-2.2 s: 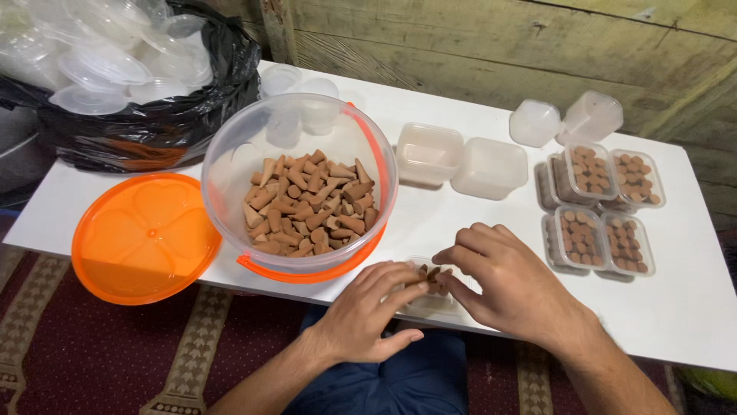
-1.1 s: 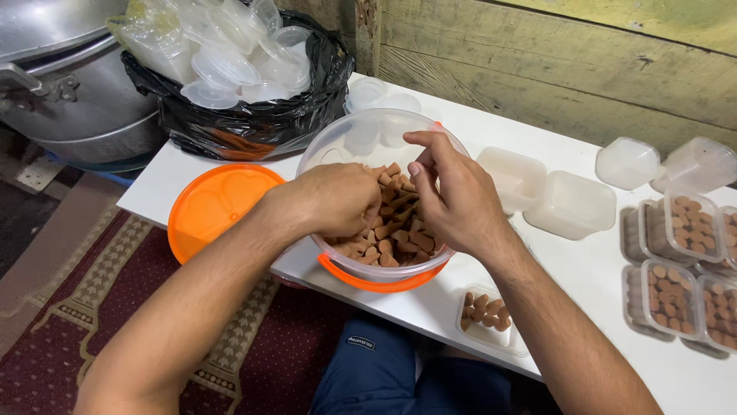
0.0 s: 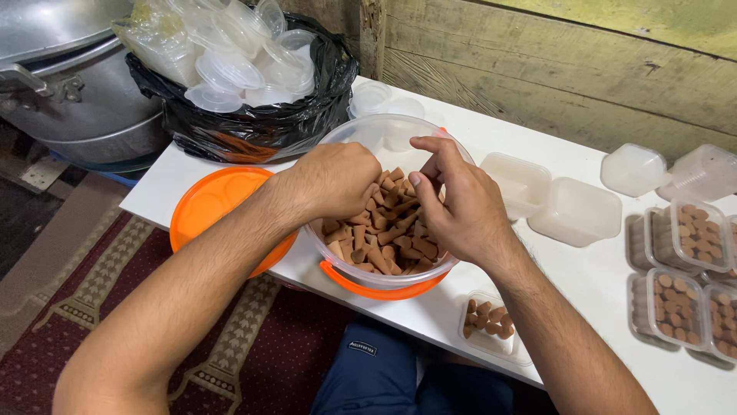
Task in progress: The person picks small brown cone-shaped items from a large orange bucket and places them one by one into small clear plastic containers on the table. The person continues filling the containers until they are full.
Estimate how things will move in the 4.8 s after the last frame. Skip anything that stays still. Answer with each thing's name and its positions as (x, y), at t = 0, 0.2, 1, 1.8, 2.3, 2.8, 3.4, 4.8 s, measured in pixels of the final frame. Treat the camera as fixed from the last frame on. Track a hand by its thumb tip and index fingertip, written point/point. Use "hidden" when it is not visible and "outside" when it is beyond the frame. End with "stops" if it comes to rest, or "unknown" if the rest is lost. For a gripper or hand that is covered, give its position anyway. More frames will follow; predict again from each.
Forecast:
left hand: (376, 187)/(363, 188) (365, 185)/(358, 181) (358, 215)/(361, 193) (349, 254)/(357, 227) (361, 205)/(370, 185) (368, 200)/(372, 188) (372, 197)/(375, 188) (390, 189)/(361, 193)
right hand: (420, 177)/(416, 146) (420, 176)/(416, 144) (418, 178)/(416, 146) (418, 177)/(415, 145) (418, 177)/(416, 145) (416, 178)/(416, 144) (414, 180)/(416, 145) (408, 203)/(409, 171)

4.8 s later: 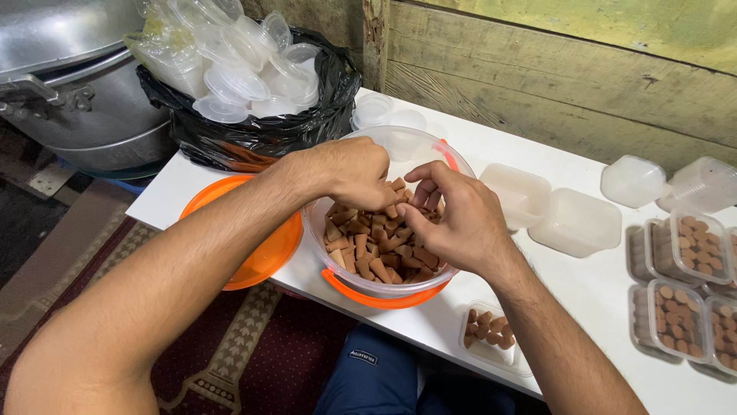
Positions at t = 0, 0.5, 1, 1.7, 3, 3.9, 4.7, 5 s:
small brown cone: (391, 210) (397, 198) (523, 254) (486, 348) (479, 343) stops
left hand: (391, 197)/(362, 201) (397, 185)/(367, 205) (481, 373)/(497, 333) (469, 362)/(481, 284) (458, 347)/(479, 282) (464, 353)/(481, 284) (433, 330)/(439, 291) (366, 208)/(382, 190)
right hand: (408, 212)/(410, 181) (412, 215)/(412, 199) (541, 259)/(537, 251) (500, 351)/(497, 351) (488, 347)/(485, 350) (504, 341)/(500, 343) (467, 220)/(446, 201) (422, 170)/(404, 145)

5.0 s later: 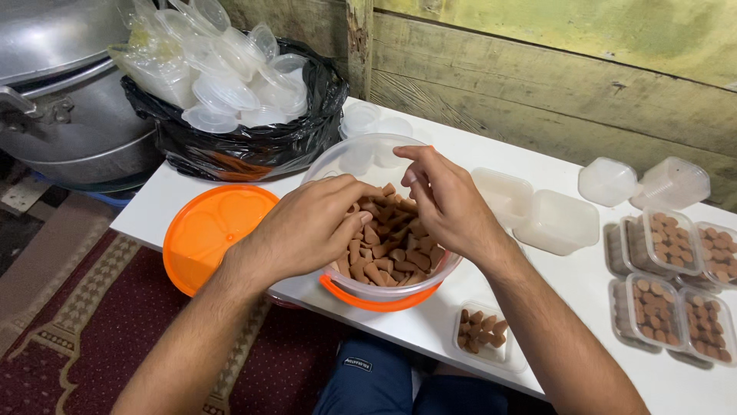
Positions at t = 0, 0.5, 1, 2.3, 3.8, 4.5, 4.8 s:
small brown cone: hidden hidden hidden (373, 196) (520, 343) (492, 351) (492, 349)
left hand: (364, 214)/(378, 196) (369, 199)/(371, 191) (373, 207)/(372, 195) (376, 215)/(367, 205) (507, 374)/(528, 329) (455, 356)/(481, 296) (454, 352)/(482, 296)
right hand: (416, 175)/(398, 152) (424, 175)/(412, 150) (421, 174)/(412, 150) (436, 171)/(420, 156) (539, 351)/(536, 348) (501, 355)/(499, 354) (497, 350)/(494, 351)

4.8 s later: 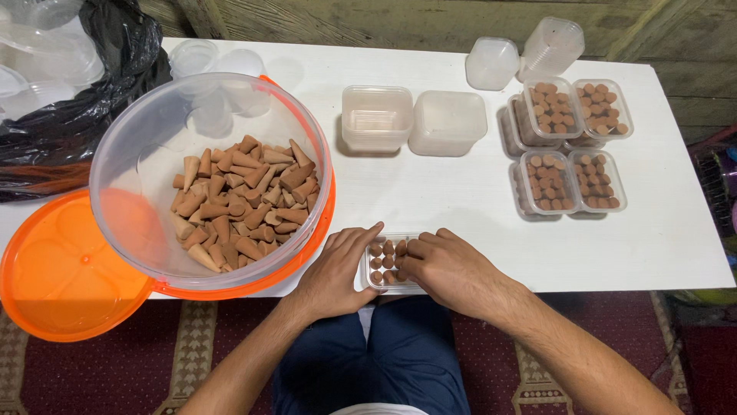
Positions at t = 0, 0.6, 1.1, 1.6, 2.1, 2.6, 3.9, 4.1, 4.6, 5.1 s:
left hand: (373, 288)/(383, 226) (373, 288)/(383, 227) (373, 288)/(383, 226) (372, 289)/(384, 227) (373, 288)/(383, 227) (375, 289)/(383, 224) (139, 176)/(163, 162) (163, 160)/(180, 152) (256, 166)/(253, 154) (258, 174)/(251, 162)
right hand: (407, 275)/(406, 275) (407, 274)/(407, 276) (416, 272)/(411, 274) (411, 272)/(407, 277) (412, 272)/(407, 276) (415, 271)/(411, 277) (232, 125)/(217, 118) (243, 130)/(222, 112) (254, 131)/(227, 105) (250, 138)/(221, 109)

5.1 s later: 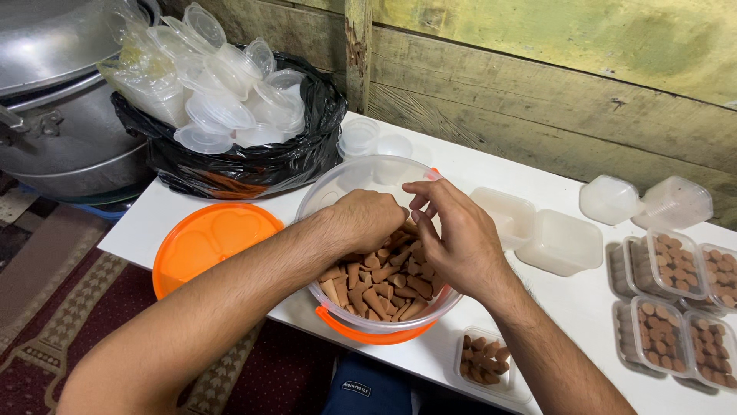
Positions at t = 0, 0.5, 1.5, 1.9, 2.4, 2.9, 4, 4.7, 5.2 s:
small brown cone: hidden hidden hidden hidden (393, 219) (492, 258) (519, 389) (505, 383) (508, 385)
left hand: (388, 238)/(385, 226) (381, 241)/(379, 228) (382, 241)/(380, 230) (380, 237)/(378, 233) (388, 233)/(398, 230) (435, 228)/(467, 182) (477, 400)/(493, 324) (466, 385)/(493, 318) (466, 386)/(494, 319)
right hand: (419, 216)/(406, 189) (415, 218)/(405, 190) (410, 231)/(406, 209) (409, 241)/(407, 225) (413, 239)/(407, 228) (501, 262)/(503, 240) (535, 396)/(527, 391) (515, 390)/(512, 390) (512, 389)/(508, 388)

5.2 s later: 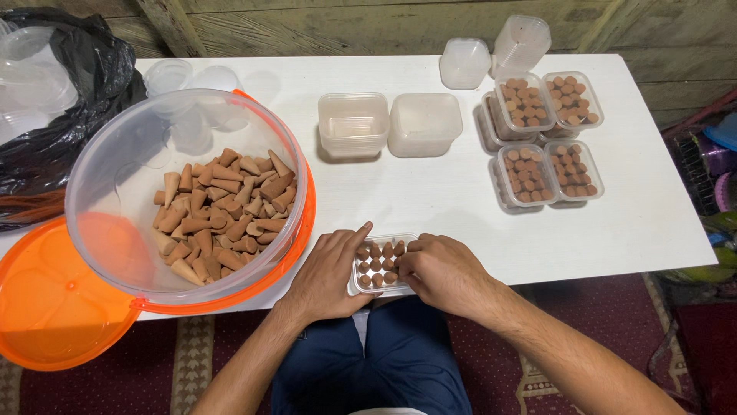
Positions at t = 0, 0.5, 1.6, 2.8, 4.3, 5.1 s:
left hand: (370, 293)/(372, 223) (369, 292)/(372, 222) (371, 292)/(371, 223) (378, 323)/(359, 249) (180, 209)/(192, 206) (185, 225)/(184, 190)
right hand: (408, 277)/(406, 278) (421, 271)/(412, 270) (423, 263)/(406, 257) (424, 255)/(418, 256) (248, 149)/(203, 143) (243, 153)/(200, 145)

